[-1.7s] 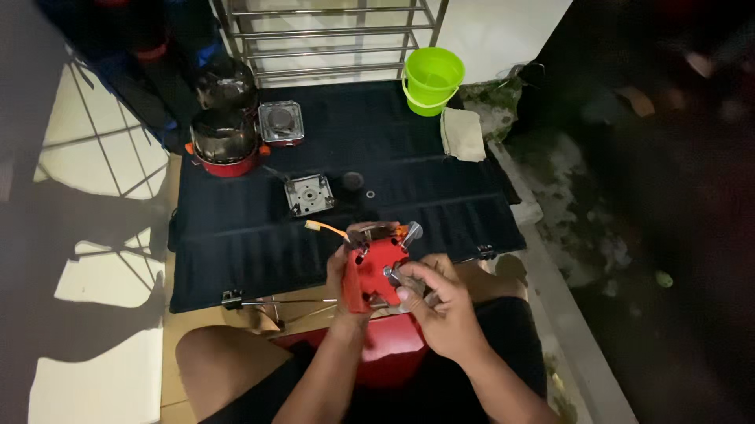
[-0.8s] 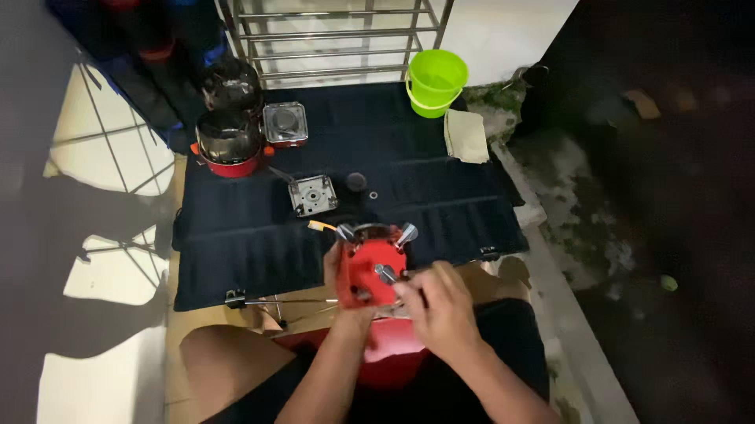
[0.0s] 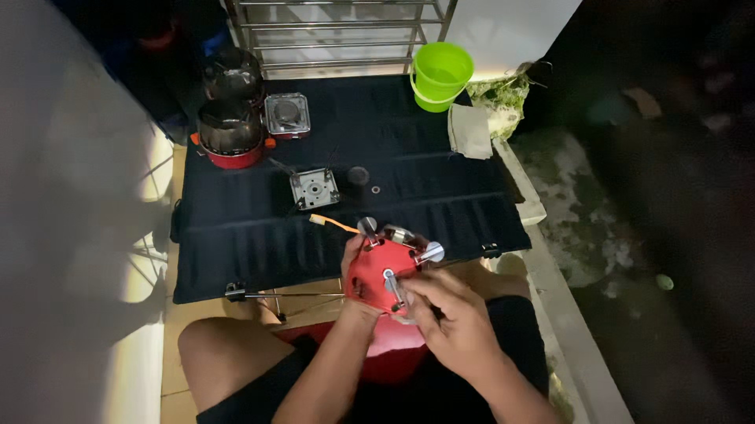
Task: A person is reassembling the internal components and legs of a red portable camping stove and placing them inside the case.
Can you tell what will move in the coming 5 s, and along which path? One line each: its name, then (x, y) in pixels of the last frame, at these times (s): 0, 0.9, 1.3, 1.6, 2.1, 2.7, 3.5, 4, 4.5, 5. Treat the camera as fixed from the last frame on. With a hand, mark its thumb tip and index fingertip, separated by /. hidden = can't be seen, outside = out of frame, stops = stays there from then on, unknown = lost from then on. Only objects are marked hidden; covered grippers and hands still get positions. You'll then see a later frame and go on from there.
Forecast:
red camping stove body: (383, 274) (392, 276) (380, 275) (383, 275) (388, 275) (382, 275) (382, 258) (386, 262) (387, 264) (380, 263)
stained grey wiping cloth: (408, 300) (413, 316) (407, 289) (409, 285) (415, 284) (404, 308) (417, 309) (414, 301) (413, 302) (439, 284)
left hand: (362, 236)/(381, 235) (373, 238)/(409, 245) (364, 238)/(374, 236) (362, 236)/(371, 233) (371, 243)/(405, 240) (360, 245)/(394, 242) (350, 236)/(368, 225) (365, 233)/(373, 232) (360, 232)/(365, 235) (355, 231)/(374, 231)
right hand: (415, 298)/(402, 283) (418, 276)/(420, 277) (410, 296)/(396, 280) (413, 297)/(403, 278) (422, 296)/(410, 283) (407, 303)/(395, 285) (435, 280)/(430, 278) (419, 271)/(420, 267) (422, 278)/(424, 268) (452, 261)/(456, 248)

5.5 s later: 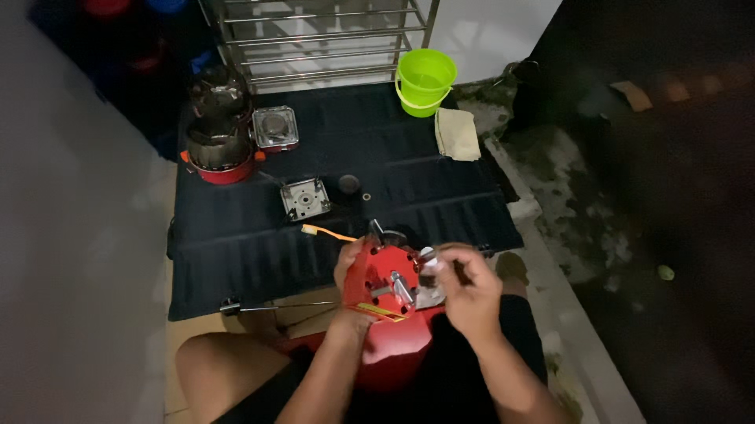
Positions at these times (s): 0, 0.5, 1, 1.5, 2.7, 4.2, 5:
stained grey wiping cloth: (431, 286) (414, 284) (413, 292) (415, 295) (419, 280) (416, 289) (418, 291)
left hand: (368, 235)/(382, 241) (371, 241)/(381, 249) (372, 256)/(401, 251) (381, 260)/(403, 253) (375, 241)/(374, 262) (367, 233)/(390, 242) (380, 246)/(393, 249)
right hand: (435, 262)/(437, 259) (415, 278)/(411, 270) (418, 287)/(405, 286) (422, 287)/(412, 289) (419, 282)/(417, 274) (422, 277)/(410, 274) (416, 271)/(411, 268)

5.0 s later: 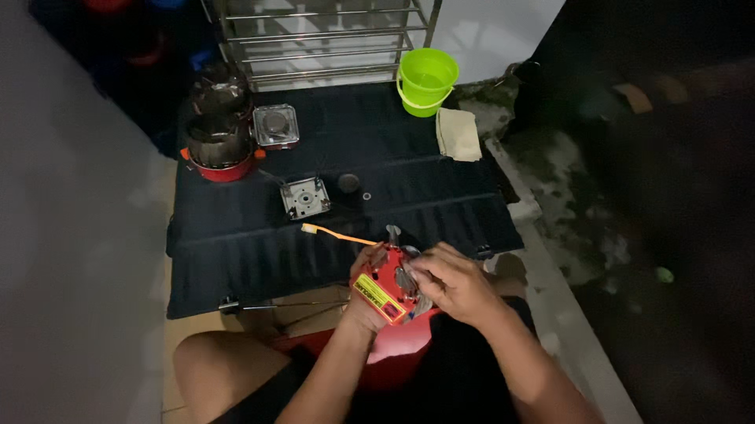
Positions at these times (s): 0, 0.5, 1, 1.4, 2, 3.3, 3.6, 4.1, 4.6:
stained grey wiping cloth: (418, 292) (418, 287) (449, 284) (419, 280) (413, 277) (405, 271) (408, 271) (409, 283) (413, 288)
left hand: (380, 246)/(392, 249) (373, 240)/(388, 245) (389, 243)/(390, 251) (380, 240)/(391, 247) (384, 246)/(392, 246) (376, 255)/(385, 245) (375, 257)/(387, 250) (381, 262)/(394, 251) (375, 259)/(394, 250)
right hand: (416, 272)/(411, 269) (420, 274)/(415, 264) (454, 244)/(451, 235) (423, 277)/(416, 275) (406, 279)/(415, 274) (424, 292)/(402, 275) (427, 295)/(403, 271) (419, 284)/(406, 273) (423, 288)/(409, 280)

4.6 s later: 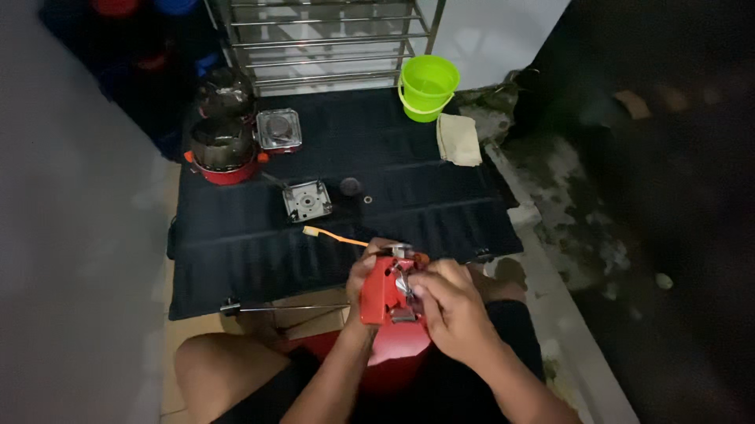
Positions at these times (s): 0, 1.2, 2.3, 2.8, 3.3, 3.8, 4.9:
red camping stove body: (388, 290) (378, 288) (400, 319) (402, 319) (400, 313) (393, 312) (390, 312)
stained grey wiping cloth: (413, 290) (434, 294) (425, 291) (431, 282) (448, 312) (423, 290) (419, 287)
left hand: (376, 261)/(395, 252) (317, 259)/(334, 262) (406, 261)/(407, 275) (410, 269)/(418, 280) (405, 262)/(428, 270) (398, 265)/(404, 275) (396, 263)/(400, 274)
right hand: (423, 289)/(410, 282) (450, 277)/(437, 279) (424, 306)/(408, 300) (448, 303)/(422, 308) (452, 295)/(448, 286) (428, 316)/(414, 327) (422, 311)/(423, 311)

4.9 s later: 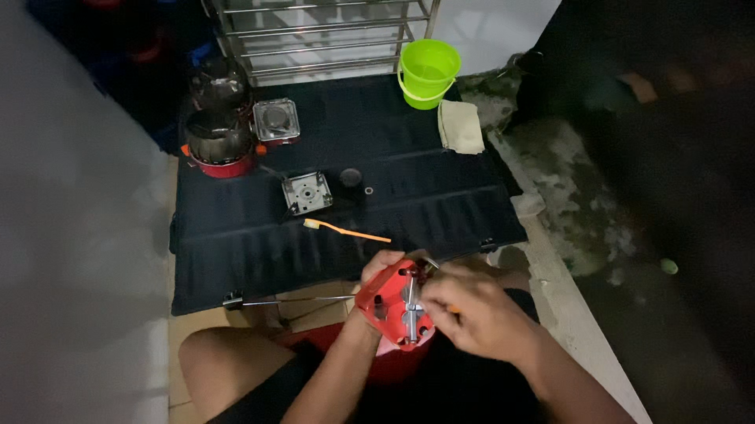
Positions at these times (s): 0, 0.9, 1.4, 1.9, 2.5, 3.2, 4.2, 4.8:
red camping stove body: (395, 305) (410, 291) (412, 293) (409, 289) (405, 289) (400, 291) (399, 299) (392, 290)
stained grey wiping cloth: (425, 280) (431, 269) (430, 268) (431, 271) (427, 269) (449, 278) (457, 282) (435, 289)
left hand: (401, 255)/(405, 266) (405, 251)/(407, 258) (405, 251)/(407, 255) (402, 248)/(406, 252) (402, 247)/(405, 250) (402, 246)/(405, 253) (403, 266)/(407, 255) (384, 259)/(385, 250)
right hand: (429, 305)/(429, 304) (432, 274)/(443, 280) (427, 278)/(444, 282) (438, 283)/(444, 267) (424, 273)/(435, 269) (446, 251)/(449, 235) (460, 246)/(456, 235) (447, 289)/(428, 267)

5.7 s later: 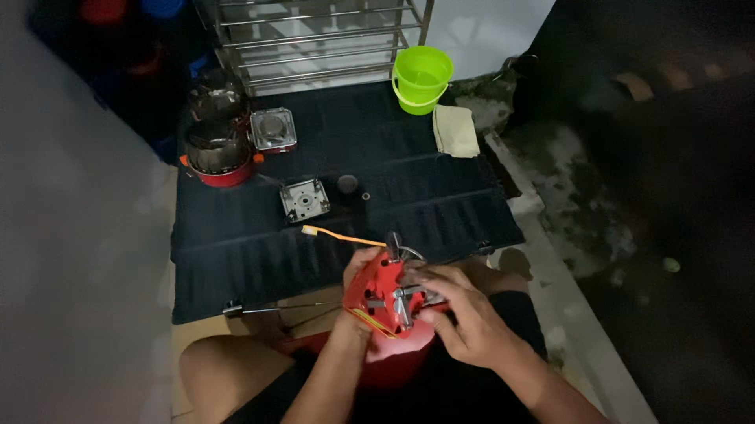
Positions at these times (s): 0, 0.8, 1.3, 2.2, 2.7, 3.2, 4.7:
stained grey wiping cloth: (421, 286) (418, 304) (432, 302) (448, 300) (420, 295) (414, 287) (418, 284)
left hand: (377, 251)/(396, 256) (373, 250)/(399, 250) (366, 247)/(393, 248) (363, 259)/(406, 243) (365, 252)/(383, 247) (357, 254)/(368, 251) (368, 246)/(386, 245)
right hand: (427, 313)/(422, 281) (434, 316)/(428, 308) (450, 290)/(436, 274) (448, 266)/(449, 258) (426, 317)/(422, 278) (412, 320)/(418, 257) (407, 299)/(396, 277)

